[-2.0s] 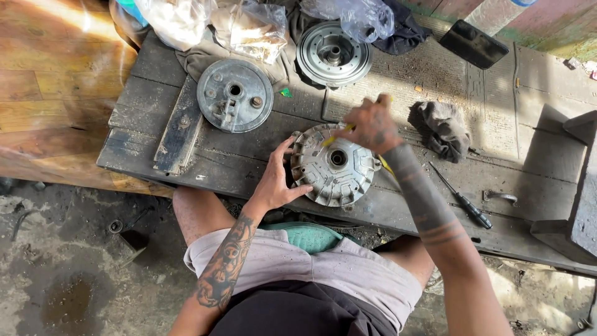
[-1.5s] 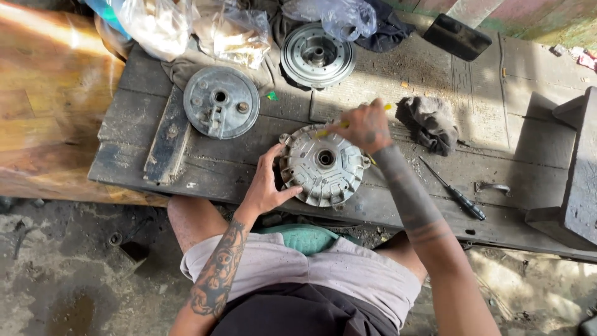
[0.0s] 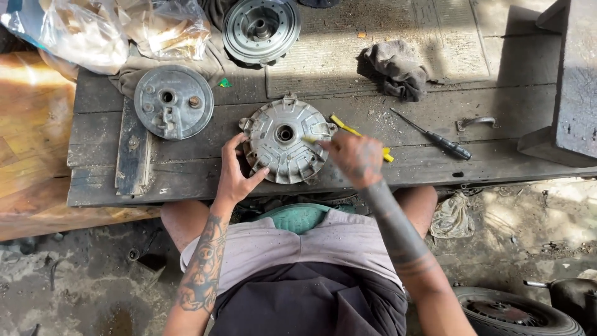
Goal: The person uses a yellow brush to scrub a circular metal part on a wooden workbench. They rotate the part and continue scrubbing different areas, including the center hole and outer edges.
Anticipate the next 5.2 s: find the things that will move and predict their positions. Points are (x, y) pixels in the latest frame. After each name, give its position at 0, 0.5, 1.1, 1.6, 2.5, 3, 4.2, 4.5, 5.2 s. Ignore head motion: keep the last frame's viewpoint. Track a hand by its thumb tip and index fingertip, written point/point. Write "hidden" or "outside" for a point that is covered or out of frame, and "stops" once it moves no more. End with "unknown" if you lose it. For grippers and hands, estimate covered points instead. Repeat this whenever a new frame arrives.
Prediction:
yellow-handled scrub brush: (340, 146) (334, 143) (314, 156) (331, 152) (326, 150) (335, 151) (318, 164) (325, 126) (314, 112)
left hand: (268, 170)/(242, 135) (267, 170)/(242, 135) (272, 174)/(249, 141) (272, 181)/(254, 154) (264, 169)/(247, 147) (274, 168)/(253, 132) stops
right hand: (323, 144)/(338, 153) (311, 144)/(332, 152) (292, 160)/(314, 166) (309, 152)/(332, 162) (305, 154)/(331, 163) (315, 151)/(339, 161) (312, 160)/(331, 165) (322, 123)/(332, 131) (304, 111)/(316, 114)

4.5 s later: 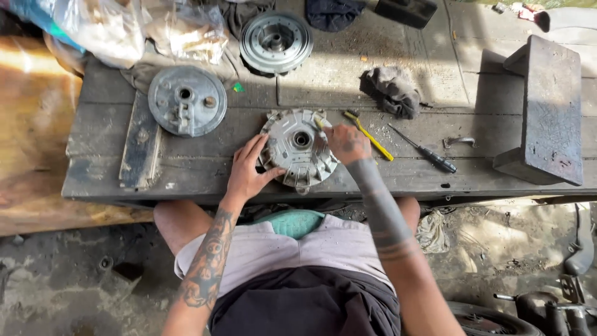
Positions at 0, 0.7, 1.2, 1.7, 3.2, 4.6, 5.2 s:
yellow-handled scrub brush: (329, 135) (317, 122) (316, 119) (315, 123) (356, 163) (365, 159) (367, 152)
left hand: (287, 170)/(268, 135) (285, 169)/(267, 134) (285, 167)/(263, 131) (282, 165)/(247, 130) (284, 162)/(267, 138) (311, 190)/(303, 136) (309, 191)/(304, 137)
right hand: (327, 132)/(335, 141) (309, 121)/(319, 125) (298, 128)/(303, 122) (300, 121)/(304, 120) (345, 150)/(351, 166) (351, 155)/(359, 162) (350, 149)/(360, 157)

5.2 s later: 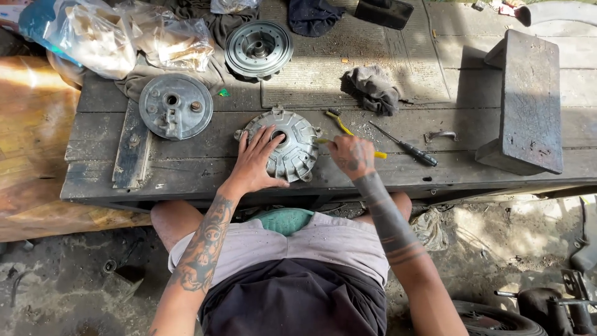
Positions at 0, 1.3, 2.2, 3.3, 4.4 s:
yellow-handled scrub brush: (347, 148) (341, 118) (346, 129) (345, 140) (340, 170)
left hand: (290, 187)/(284, 136) (282, 188)/(282, 136) (273, 188)/(280, 135) (282, 178)/(262, 131) (279, 180)/(262, 131)
right hand: (330, 146)/(341, 154) (328, 131)/(332, 129) (325, 133)/(331, 133) (329, 142)/(332, 142) (334, 154)/(334, 169)

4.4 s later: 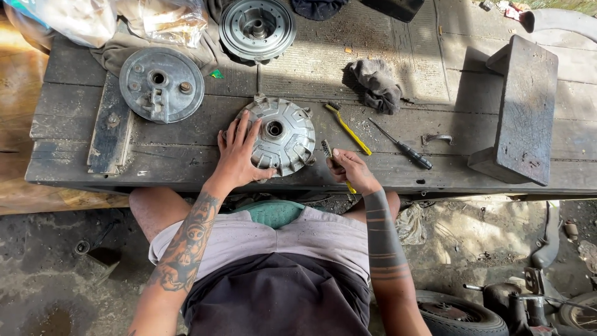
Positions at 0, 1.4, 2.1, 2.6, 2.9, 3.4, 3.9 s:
yellow-handled scrub brush: (339, 168) (344, 141) (344, 143) (343, 140) (342, 149) (352, 139) (346, 132)
right hand: (333, 151)/(332, 166) (323, 139)/(328, 140) (323, 141)/(326, 142) (323, 135)/(326, 137) (323, 140)/(326, 144) (331, 132)/(335, 134) (325, 131)/(327, 131)

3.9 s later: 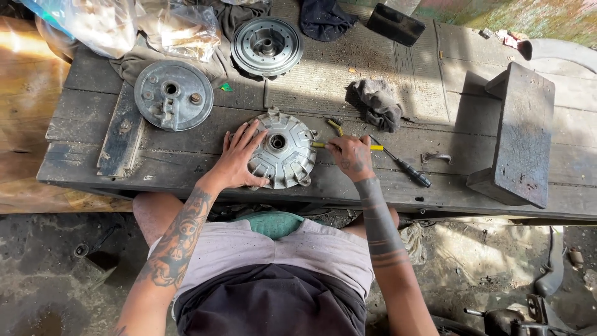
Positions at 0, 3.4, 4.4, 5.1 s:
ribbed silver circular hub cover: (277, 149) (262, 153) (269, 132) (279, 135)
yellow-handled scrub brush: (347, 147) (334, 159) (306, 148) (312, 154)
left hand: (269, 185)/(266, 132) (201, 246)/(185, 218) (292, 168)/(255, 131) (303, 171)/(268, 135)
right hand: (327, 144)/(329, 145) (331, 164)/(333, 152) (315, 161)/(307, 144) (318, 163)/(312, 150)

